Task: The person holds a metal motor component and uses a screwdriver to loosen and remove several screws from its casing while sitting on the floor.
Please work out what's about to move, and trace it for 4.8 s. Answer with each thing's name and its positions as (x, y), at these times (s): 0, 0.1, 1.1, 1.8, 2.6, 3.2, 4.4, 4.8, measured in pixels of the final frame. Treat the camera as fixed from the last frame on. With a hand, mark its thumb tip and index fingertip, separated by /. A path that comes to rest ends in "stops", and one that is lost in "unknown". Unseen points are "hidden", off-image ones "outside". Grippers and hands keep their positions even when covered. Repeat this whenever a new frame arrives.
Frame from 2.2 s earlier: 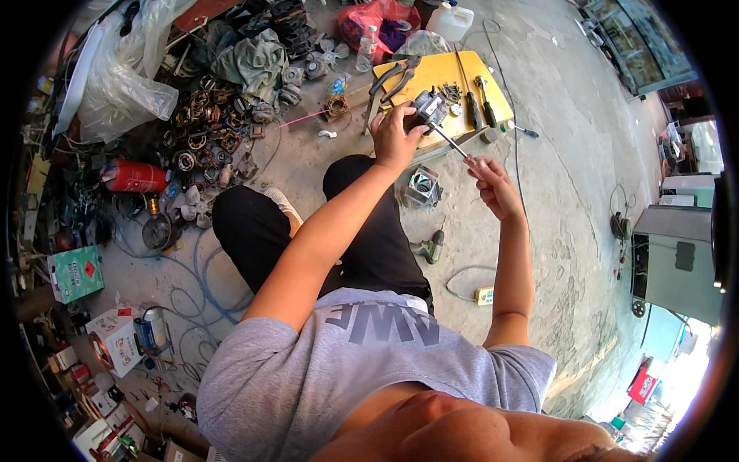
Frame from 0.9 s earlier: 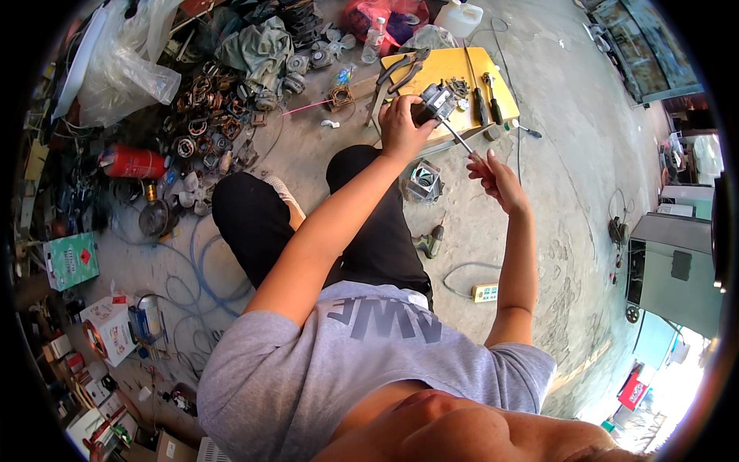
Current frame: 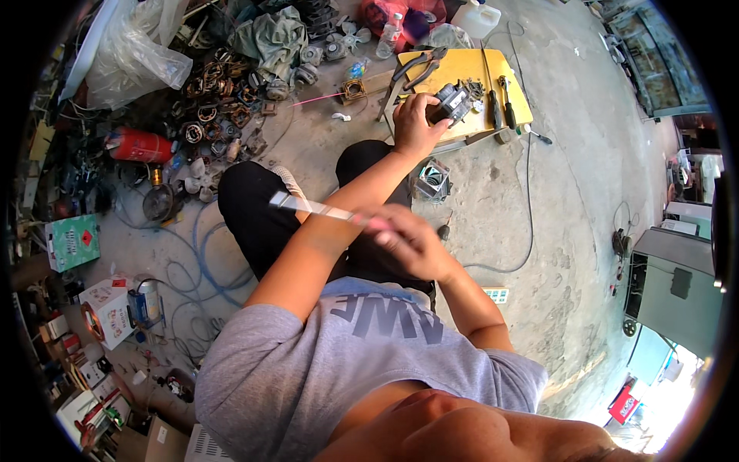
red-handled socket screwdriver: (335, 213) (484, 161) (484, 150) (478, 145) (483, 148) (482, 147) (480, 146) (475, 146)
right hand: (390, 228)/(382, 211) (479, 184)/(475, 170) (511, 172)/(506, 169) (504, 166)/(494, 167) (491, 171)/(496, 164) (490, 170)/(494, 170) (486, 170)/(492, 164) (484, 168)/(490, 163)

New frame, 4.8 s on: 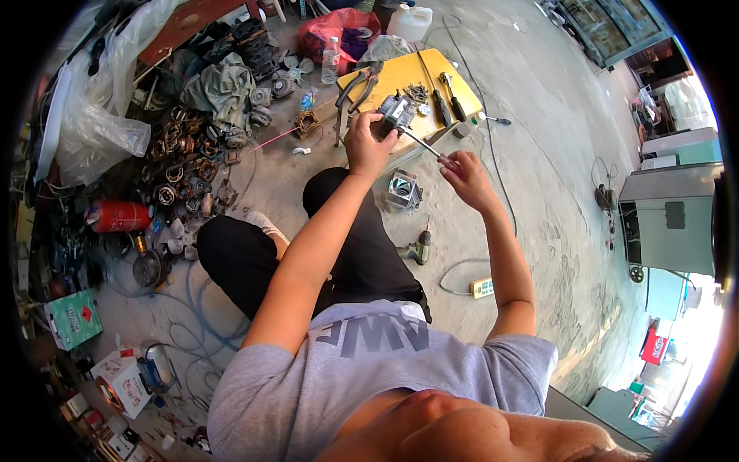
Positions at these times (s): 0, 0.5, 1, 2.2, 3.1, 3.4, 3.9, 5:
red-handled socket screwdriver: (431, 149) (433, 148) (431, 150) (431, 149) (432, 148) (440, 145) (427, 113) (427, 113)
right hand: (444, 168)/(450, 161) (443, 165)/(448, 158) (443, 168)/(449, 165) (439, 165)/(449, 155) (439, 164)/(449, 153) (449, 154)/(459, 153) (407, 121)/(400, 138) (407, 122)/(407, 136)

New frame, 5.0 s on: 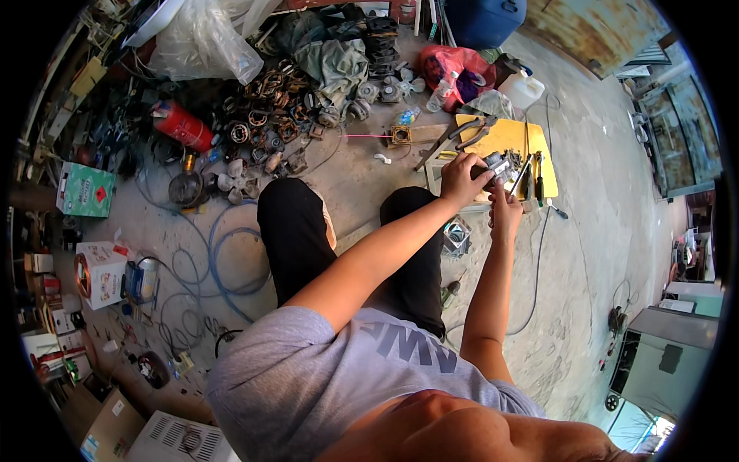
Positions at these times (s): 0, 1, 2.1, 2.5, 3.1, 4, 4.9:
red-handled socket screwdriver: (517, 181) (523, 186) (524, 186) (523, 186) (522, 187) (521, 165) (499, 190)
left hand: (490, 174)/(480, 167) (490, 174)/(480, 167) (491, 175)/(481, 168) (491, 175)/(481, 168) (490, 174)/(480, 168) (483, 168)/(477, 166) (472, 157)/(475, 154)
right hand: (499, 181)/(492, 192) (501, 182)/(492, 194) (503, 180)/(491, 190) (499, 181)/(491, 190) (500, 181)/(490, 189) (507, 179)/(512, 182) (483, 193)/(488, 185)

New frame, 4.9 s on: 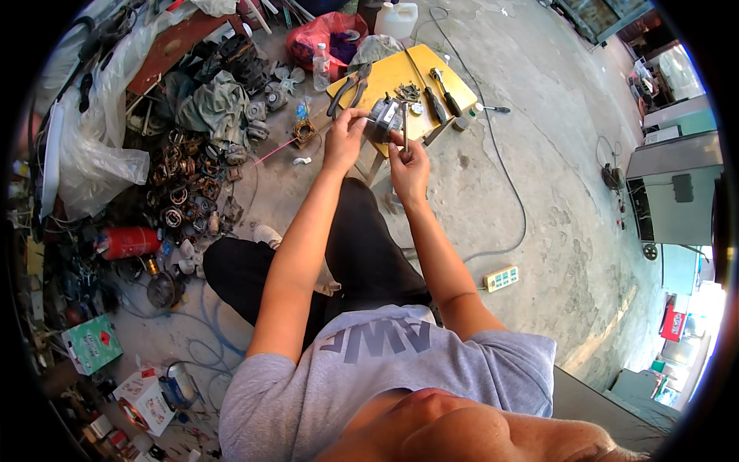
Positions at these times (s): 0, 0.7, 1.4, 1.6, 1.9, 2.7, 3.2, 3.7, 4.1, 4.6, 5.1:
small metal motor: (385, 119) (381, 122) (383, 120) (382, 120) (387, 119) (400, 116) (398, 116) (406, 111) stops
red-handled socket screwdriver: (405, 133) (449, 163) (428, 147) (425, 146) (423, 139) (432, 138) (429, 137) (436, 137) stops
left hand: (360, 119)/(362, 113) (387, 80)/(374, 80) (389, 136)/(378, 97) (390, 137)/(379, 98) (393, 138)/(382, 100) (400, 138)/(390, 100) (401, 135)/(392, 99) (405, 136)/(394, 99) stops
right hand: (390, 145)/(392, 135) (439, 175)/(439, 168) (434, 165)/(435, 157) (440, 158)/(429, 158) (442, 155)/(427, 161) (443, 151)/(441, 159) (447, 155)/(440, 155) (444, 159)/(445, 156) (448, 157)/(455, 164) (447, 150)/(451, 156) (450, 155)/(451, 154)

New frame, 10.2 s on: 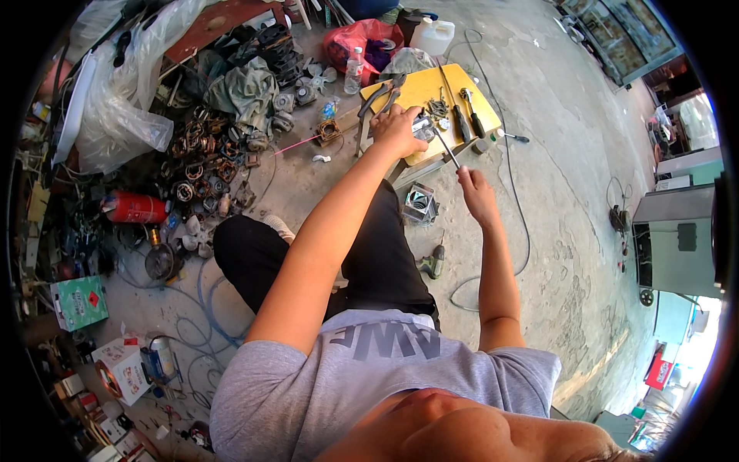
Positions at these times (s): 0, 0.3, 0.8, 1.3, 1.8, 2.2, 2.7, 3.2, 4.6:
red-handled socket screwdriver: (449, 151) (451, 153) (453, 154) (444, 108) (446, 110) (455, 111) stops
right hand: (454, 176)/(465, 177) (454, 174)/(468, 169) (459, 171)/(473, 177) (436, 125)/(441, 133) (437, 126)/(443, 132) (442, 125)/(448, 133) (441, 125)/(447, 129) (440, 127)/(447, 135) (438, 129)/(444, 130)

